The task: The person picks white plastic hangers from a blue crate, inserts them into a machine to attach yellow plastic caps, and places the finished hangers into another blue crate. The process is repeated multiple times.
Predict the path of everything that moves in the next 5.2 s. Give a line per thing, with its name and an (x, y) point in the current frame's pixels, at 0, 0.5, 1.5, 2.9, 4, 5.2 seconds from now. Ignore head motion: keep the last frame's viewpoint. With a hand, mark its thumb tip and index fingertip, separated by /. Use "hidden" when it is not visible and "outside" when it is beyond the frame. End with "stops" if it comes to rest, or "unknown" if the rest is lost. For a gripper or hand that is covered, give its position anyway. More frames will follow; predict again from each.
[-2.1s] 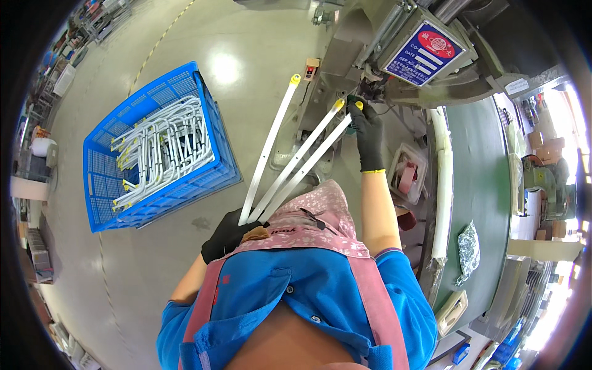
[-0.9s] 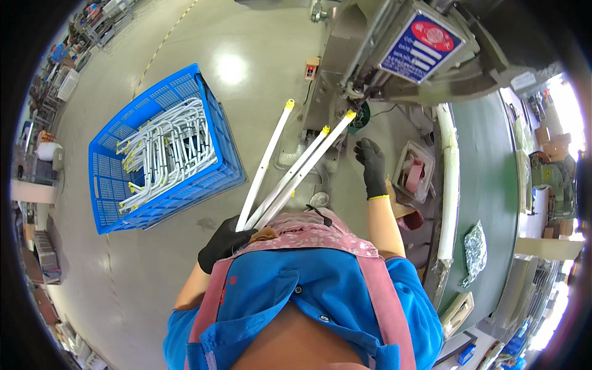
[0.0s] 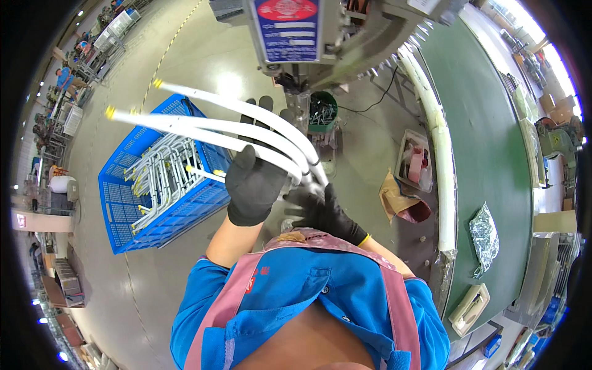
bundle of white U-shaped hangers with yellow caps: (259, 139) (310, 167) (309, 170) (261, 185) (272, 175) (268, 178)
left hand: (244, 149)/(257, 107) (211, 192)/(240, 159) (285, 210)/(296, 189) (235, 223)/(240, 215) (234, 228)/(241, 223) (238, 230)/(243, 222)
right hand: (328, 184)/(288, 194) (400, 154)/(366, 137) (272, 233)/(262, 227) (301, 109)/(306, 102) (305, 114)/(306, 103) (315, 122)/(327, 122)

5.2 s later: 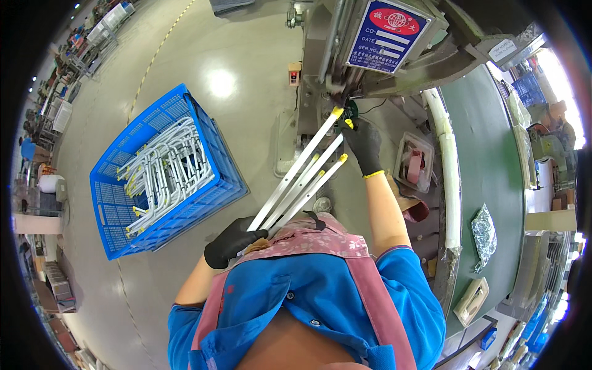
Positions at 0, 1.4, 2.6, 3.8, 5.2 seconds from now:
bundle of white U-shaped hangers with yellow caps: (296, 180) (290, 167) (301, 178) (292, 184) (286, 179)
left hand: (267, 235)/(269, 226) (259, 234)/(262, 229) (272, 254)/(276, 241) (258, 250)/(267, 242) (255, 241)/(259, 229)
right hand: (342, 125)/(350, 125) (326, 111)/(330, 103) (320, 111)/(318, 106) (321, 108)/(320, 104) (343, 120)/(342, 116)

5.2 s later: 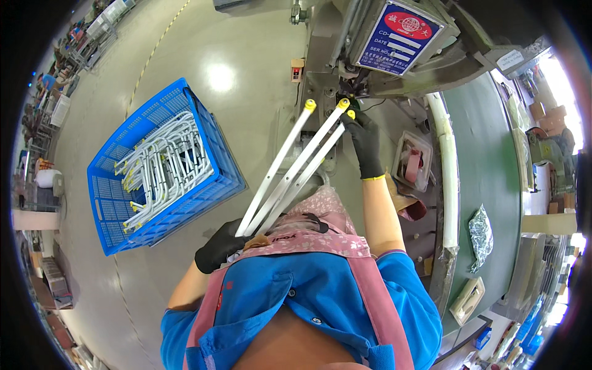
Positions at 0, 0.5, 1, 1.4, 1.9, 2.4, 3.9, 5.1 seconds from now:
bundle of white U-shaped hangers with yellow caps: (289, 176) (272, 184) (265, 187) (266, 180) (271, 190) (243, 257) hidden hidden
left hand: (257, 238)/(261, 226) (260, 240)/(261, 231) (257, 241)/(257, 226) (254, 238)/(256, 227) (254, 241)/(255, 219) (274, 321)/(242, 262) outside outside
right hand: (346, 118)/(345, 114) (339, 107)/(341, 100) (336, 113)/(336, 109) (339, 124)/(337, 119) (344, 164)/(340, 165) (298, 190)/(293, 187) (281, 284)/(275, 257) (275, 296)/(269, 275)

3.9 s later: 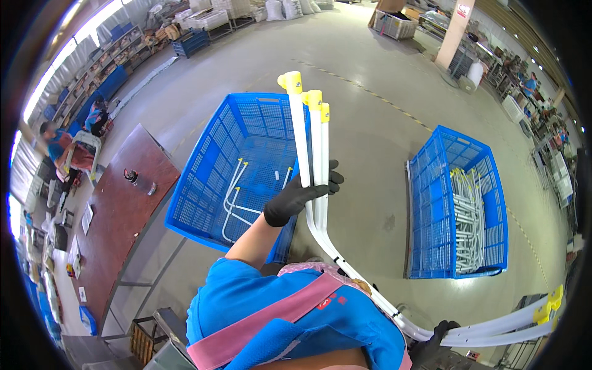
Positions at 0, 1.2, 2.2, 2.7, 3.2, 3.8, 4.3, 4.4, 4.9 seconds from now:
bundle of white U-shaped hangers with yellow caps: (356, 277) (425, 256) (363, 224) (300, 187) (245, 228) (250, 202) (324, 185) (324, 185) hidden
left hand: (328, 190)/(334, 165) (329, 187)/(334, 164) (329, 164)/(335, 152) (286, 213)/(291, 208) (215, 251)/(216, 250) (249, 217)/(248, 218) (387, 240)/(388, 236) (403, 251)/(404, 248) (444, 248)/(441, 245)
right hand: (447, 320)/(451, 320) (447, 314)/(451, 313) (437, 275)/(441, 268) (413, 257)/(417, 257) (310, 213)/(317, 209) (345, 242)/(350, 240) (388, 321)/(384, 323) (392, 328)/(388, 329) (396, 339)/(392, 342)

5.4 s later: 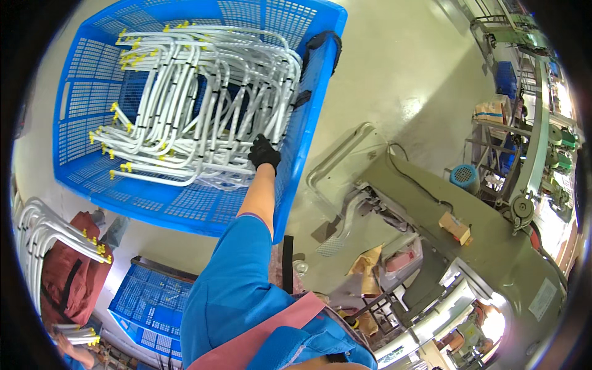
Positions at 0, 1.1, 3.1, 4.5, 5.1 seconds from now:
bundle of white U-shaped hangers with yellow caps: (278, 111) (334, 339) (323, 365) (365, 356) (357, 354)
left hand: (278, 153)/(263, 141) (313, 347)/(321, 320) outside/(302, 364) outside/(327, 358) outside/(326, 367)
right hand: (329, 313)/(330, 310) (354, 309)/(354, 305) (373, 368)/(388, 366) (427, 338)/(432, 327) (422, 325)/(430, 312)

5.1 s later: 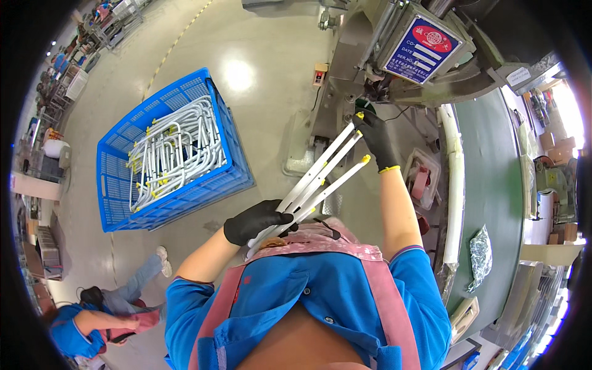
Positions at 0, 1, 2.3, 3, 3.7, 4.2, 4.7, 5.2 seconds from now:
bundle of white U-shaped hangers with yellow caps: (316, 180) (317, 170) (309, 179) (310, 177) (305, 175) (306, 177) (299, 174) (370, 205)
left hand: (292, 218)/(298, 216) (286, 218)/(293, 208) (284, 234)/(289, 225) (280, 236)/(284, 224) (283, 229)/(285, 218) (277, 242)/(282, 234) (278, 208)/(282, 199) (349, 173)/(365, 153)
right hand: (355, 119)/(358, 112) (367, 113)/(366, 105) (353, 118)/(353, 116) (358, 132)/(358, 130) (354, 110)/(354, 107) (349, 124)/(346, 121) (350, 216)/(346, 218) (360, 265)/(342, 253)

